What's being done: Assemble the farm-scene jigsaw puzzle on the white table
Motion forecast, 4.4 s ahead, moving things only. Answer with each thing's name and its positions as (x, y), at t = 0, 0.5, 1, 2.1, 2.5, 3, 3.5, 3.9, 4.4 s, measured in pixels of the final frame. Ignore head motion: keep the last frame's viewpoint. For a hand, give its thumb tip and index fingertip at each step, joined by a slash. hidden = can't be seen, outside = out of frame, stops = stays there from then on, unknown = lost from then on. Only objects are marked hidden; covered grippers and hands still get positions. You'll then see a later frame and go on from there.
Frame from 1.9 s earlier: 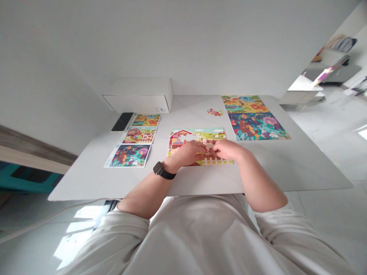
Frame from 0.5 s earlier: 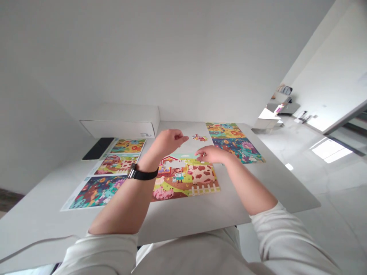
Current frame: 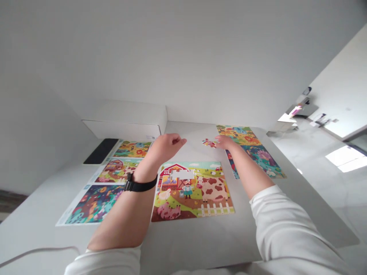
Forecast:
red and yellow-green barn window puzzle piece: (212, 144) (213, 148) (210, 154) (198, 160) (195, 162) (190, 162) (187, 166) (188, 166) (176, 172)
left hand: (185, 141)/(178, 149) (190, 142)/(184, 149) (194, 139)/(193, 142) (189, 163)/(187, 166) (189, 162)/(186, 162) (184, 161)/(181, 164) (179, 165)/(182, 164) (173, 161)/(167, 166) (170, 170)/(165, 170)
right hand: (214, 146)/(214, 141) (215, 147)/(214, 145) (210, 154)/(208, 151) (201, 161)/(199, 157) (198, 163)/(197, 159) (195, 163)/(197, 160) (193, 166)/(192, 163) (193, 165)/(191, 160) (183, 170)/(181, 168)

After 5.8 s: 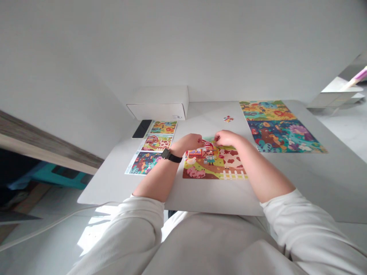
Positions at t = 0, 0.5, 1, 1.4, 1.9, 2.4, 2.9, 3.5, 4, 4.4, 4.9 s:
red and white striped barn puzzle piece: (228, 118) (228, 118) (228, 118) (228, 118) (228, 118) (228, 118) (228, 118) (226, 119) (226, 120) (221, 118) (208, 131)
left hand: (204, 145)/(200, 145) (206, 145)/(201, 145) (204, 145)/(203, 144) (204, 146)/(204, 146) (216, 127)/(212, 131) (232, 117)/(230, 120) (205, 123)/(204, 125) (206, 120)/(205, 122) (208, 117)/(208, 114) (208, 115)/(207, 112) (206, 129)/(208, 128)
right hand: (215, 146)/(214, 144) (216, 148)/(215, 146) (216, 147)/(215, 144) (215, 148)/(214, 145) (215, 147)/(216, 147) (224, 134)/(225, 134) (230, 119)/(234, 120) (226, 125)/(230, 120) (227, 124)/(228, 121) (224, 120)/(224, 118) (208, 130)/(210, 128)

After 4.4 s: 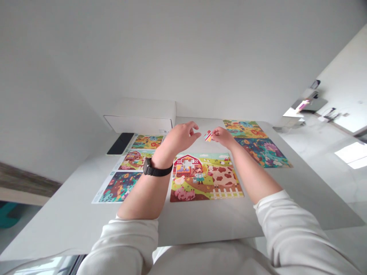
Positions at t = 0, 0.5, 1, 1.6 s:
red and white striped barn puzzle piece: (209, 136) (198, 149) (199, 148) (197, 152)
left hand: (199, 134)/(198, 130) (197, 148)/(198, 147) (194, 146)/(195, 145) (193, 147)/(193, 149)
right hand: (212, 137)/(211, 136) (199, 149)/(200, 147) (200, 149)/(203, 147) (198, 152)/(200, 150)

